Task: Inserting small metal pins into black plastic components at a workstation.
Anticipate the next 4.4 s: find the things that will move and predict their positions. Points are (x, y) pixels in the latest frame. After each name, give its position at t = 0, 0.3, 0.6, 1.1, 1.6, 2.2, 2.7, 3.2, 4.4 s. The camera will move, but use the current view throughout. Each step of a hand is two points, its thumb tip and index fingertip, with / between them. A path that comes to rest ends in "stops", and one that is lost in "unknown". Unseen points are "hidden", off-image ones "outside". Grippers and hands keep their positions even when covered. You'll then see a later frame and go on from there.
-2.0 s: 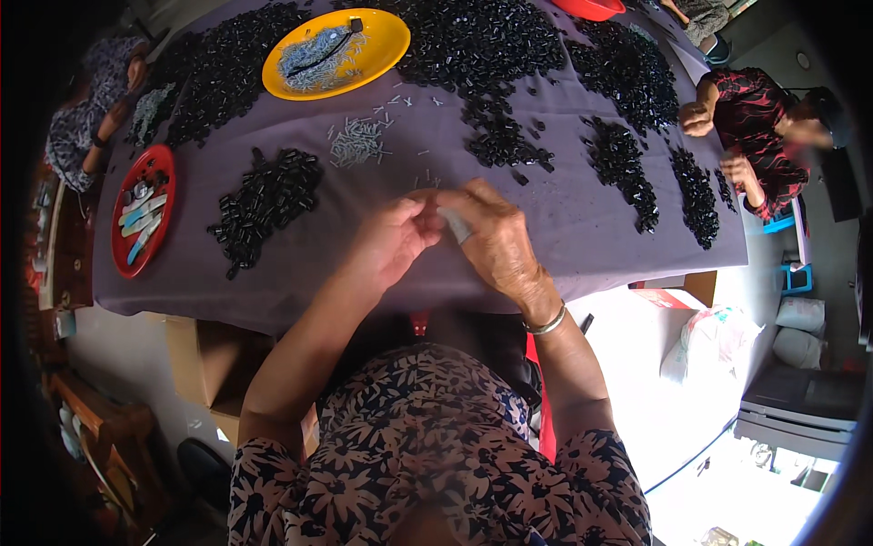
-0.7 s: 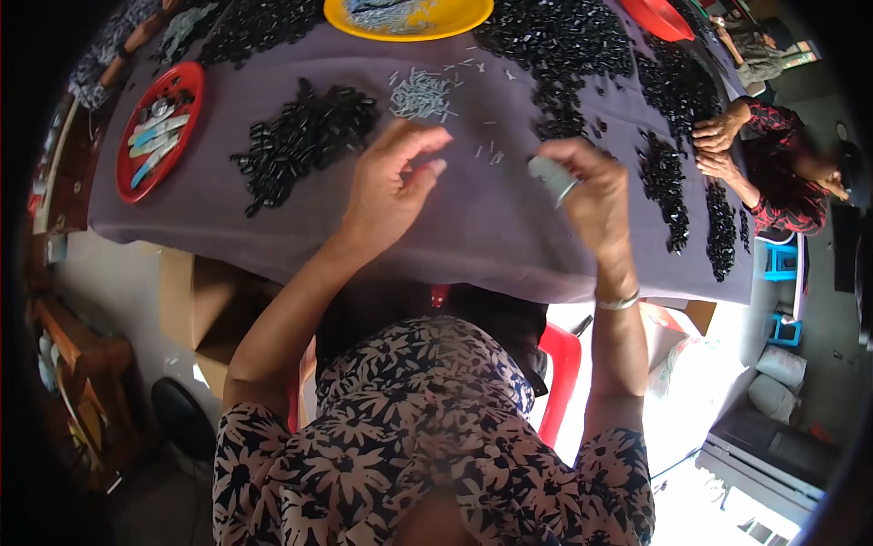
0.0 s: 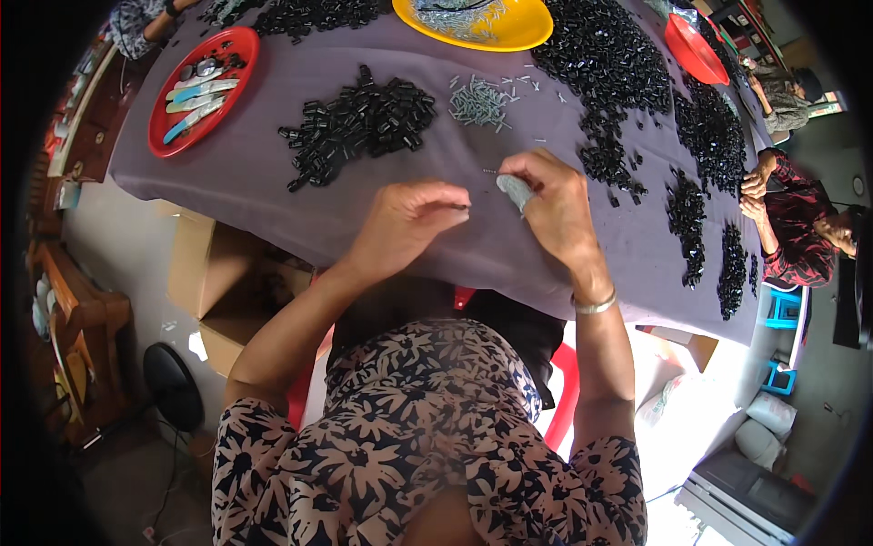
small black plastic shell: (462, 207) (473, 200) (483, 193) (499, 182) (499, 188) (498, 196) (498, 193) (498, 202) hidden
left hand: (462, 221)/(471, 205) (456, 198)/(462, 188) (465, 208)/(470, 199) (496, 192)/(502, 180) (497, 209)/(498, 201) (496, 201)/(496, 192) (493, 201)/(495, 190) (489, 204)/(495, 192) (486, 205)/(492, 194)
right hand: (502, 184)/(503, 170) (493, 167)/(489, 157) (498, 178)/(498, 170) (513, 188)/(521, 184) (506, 198)/(510, 195) (505, 191)/(507, 185) (507, 193)/(512, 188) (511, 201)/(515, 195) (507, 201)/(509, 193)

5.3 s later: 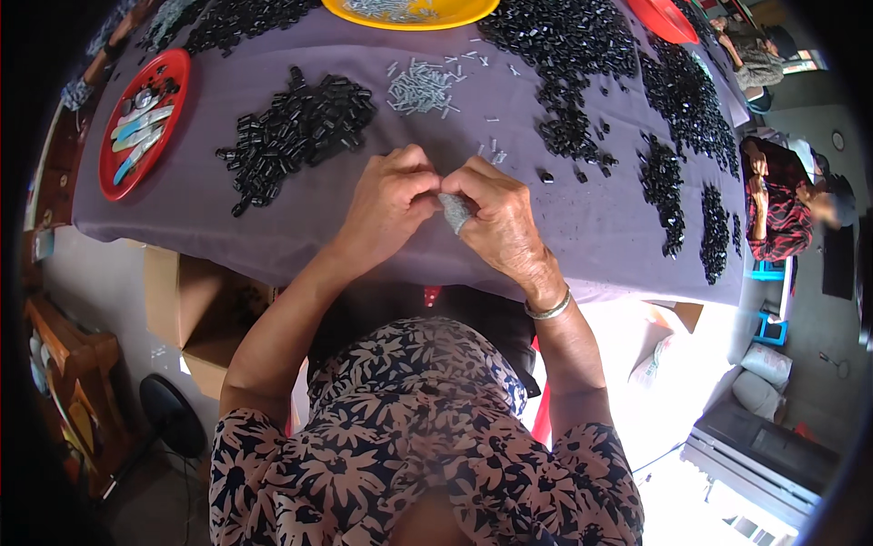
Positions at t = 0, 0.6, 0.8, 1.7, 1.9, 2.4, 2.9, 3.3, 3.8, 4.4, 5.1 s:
left hand: (432, 202)/(438, 188) (442, 204)/(445, 191) (443, 204)/(446, 191) (448, 210)/(451, 200) (448, 211)/(448, 201) (447, 212)/(444, 200) (444, 211)/(443, 200) (442, 212)/(442, 201) (448, 220)/(446, 207) (438, 212)/(434, 201) (358, 149)/(359, 127)
right hand: (451, 196)/(449, 189) (570, 174)/(570, 161) (554, 180)/(552, 165) (476, 191)/(466, 178) (476, 197)/(466, 184) (473, 204)/(462, 197) (459, 208)/(456, 199) (450, 203)/(461, 197) (446, 217)/(459, 207) (438, 218)/(452, 209) (604, 195)/(608, 180)

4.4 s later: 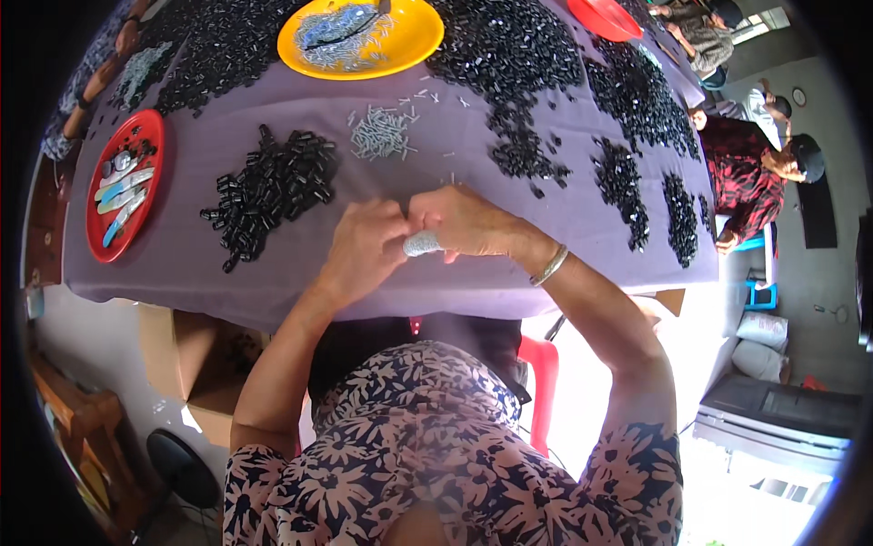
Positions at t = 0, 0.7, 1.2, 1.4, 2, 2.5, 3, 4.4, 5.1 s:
small black plastic shell: hidden hidden hidden hidden (416, 218) (412, 235) (416, 229) (400, 233) (409, 238)
left hand: (412, 246)/(407, 237) (332, 196)/(331, 176) (392, 227)/(395, 208) (396, 229)/(398, 214) (413, 232)/(415, 212) (410, 240)/(405, 229) (418, 240)/(412, 230) (396, 243)/(399, 231) (404, 243)/(404, 233)
right hand: (412, 252)/(424, 241) (566, 205)/(567, 191) (518, 177)/(511, 165) (520, 188)/(516, 179) (423, 226)/(423, 215) (470, 156)/(465, 143) (452, 166)/(455, 163) (414, 233)/(412, 224) (547, 195)/(547, 184)

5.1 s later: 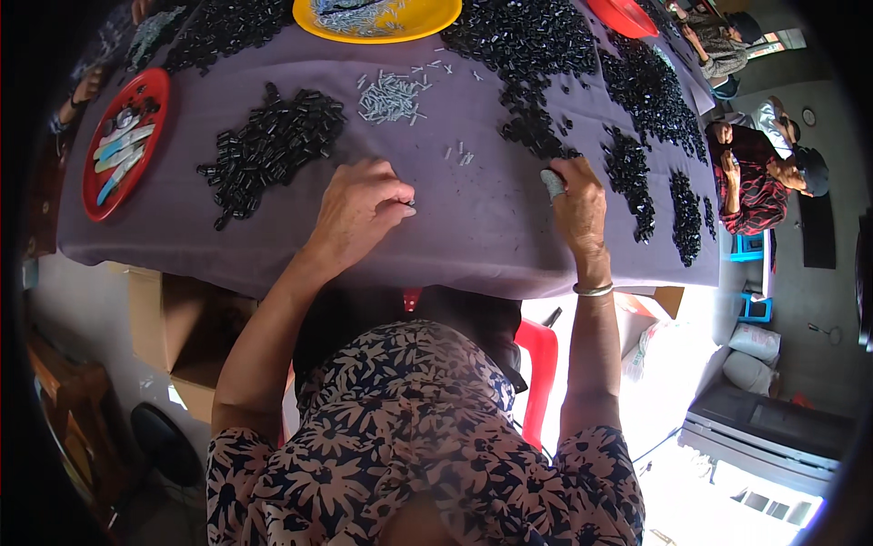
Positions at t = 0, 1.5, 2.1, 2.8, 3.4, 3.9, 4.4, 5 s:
left hand: (405, 210)/(407, 198) (415, 206)/(412, 200) (415, 207)/(412, 200) (418, 218)/(418, 210) (386, 187)/(385, 174) (371, 172)/(377, 147) (395, 189)/(406, 175) (403, 179)/(399, 176)
right hand: (555, 175)/(556, 164) (440, 198)/(423, 191) (430, 201)/(425, 195) (429, 214)/(439, 209) (435, 247)/(445, 238) (588, 175)/(595, 165) (540, 165)/(539, 150) (592, 203)/(592, 198)

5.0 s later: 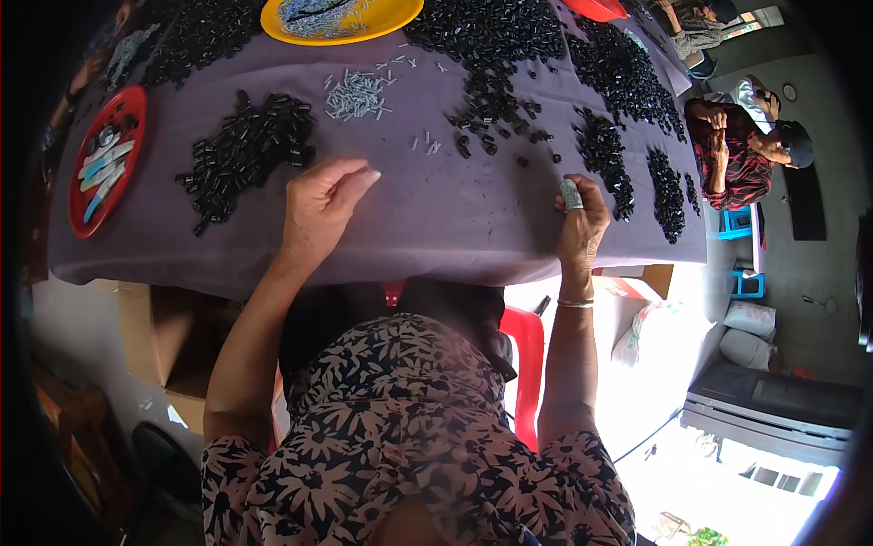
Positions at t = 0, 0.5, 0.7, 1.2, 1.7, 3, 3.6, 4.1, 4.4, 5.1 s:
left hand: (371, 175)/(367, 172) (367, 167)/(347, 206) (373, 170)/(347, 207) (387, 178)/(345, 204) (383, 180)/(342, 206) (381, 181)/(339, 208) (386, 186)/(357, 200) (391, 216)/(393, 191) (389, 214)/(390, 198) (383, 197)/(381, 184)
right hand: (567, 185)/(566, 180) (521, 205)/(524, 197) (488, 170)/(492, 159) (499, 154)/(498, 146) (495, 132)/(493, 119) (513, 140)/(508, 126) (488, 146)/(488, 139) (395, 204)/(394, 191) (397, 200)/(389, 189) (438, 129)/(438, 131)

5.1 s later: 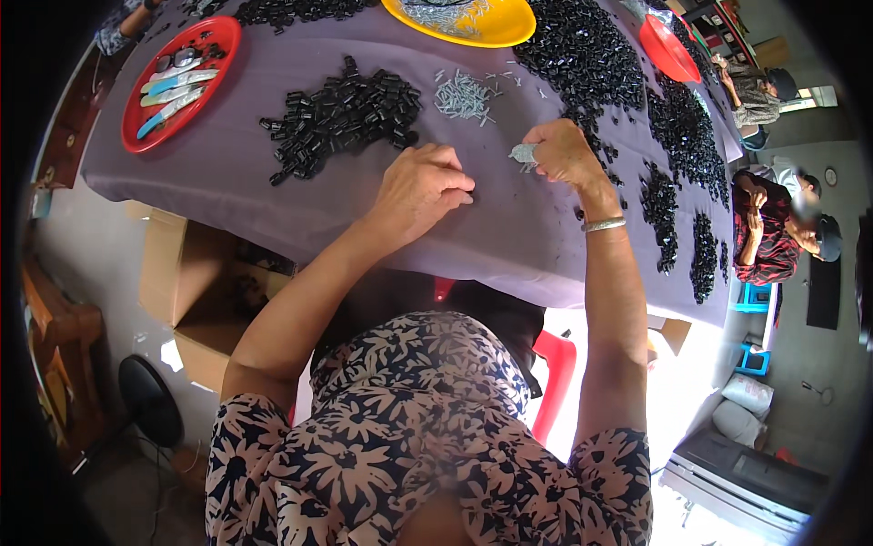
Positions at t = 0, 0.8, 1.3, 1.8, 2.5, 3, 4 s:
small black plastic shell: (471, 194) (468, 187) (467, 187) (457, 180) (465, 192) (478, 202) (481, 202)
left hand: (467, 200)/(468, 187) (465, 197)/(462, 188) (465, 195)/(461, 188) (453, 187)/(454, 178) (464, 201)/(463, 189) (473, 206)/(476, 197) (475, 206)/(476, 199)
right hand: (526, 150)/(523, 152) (478, 180)/(477, 177) (474, 181)/(475, 176) (466, 184)/(468, 175) (586, 193)/(587, 183) (600, 213)/(598, 202) (582, 215)/(586, 203)

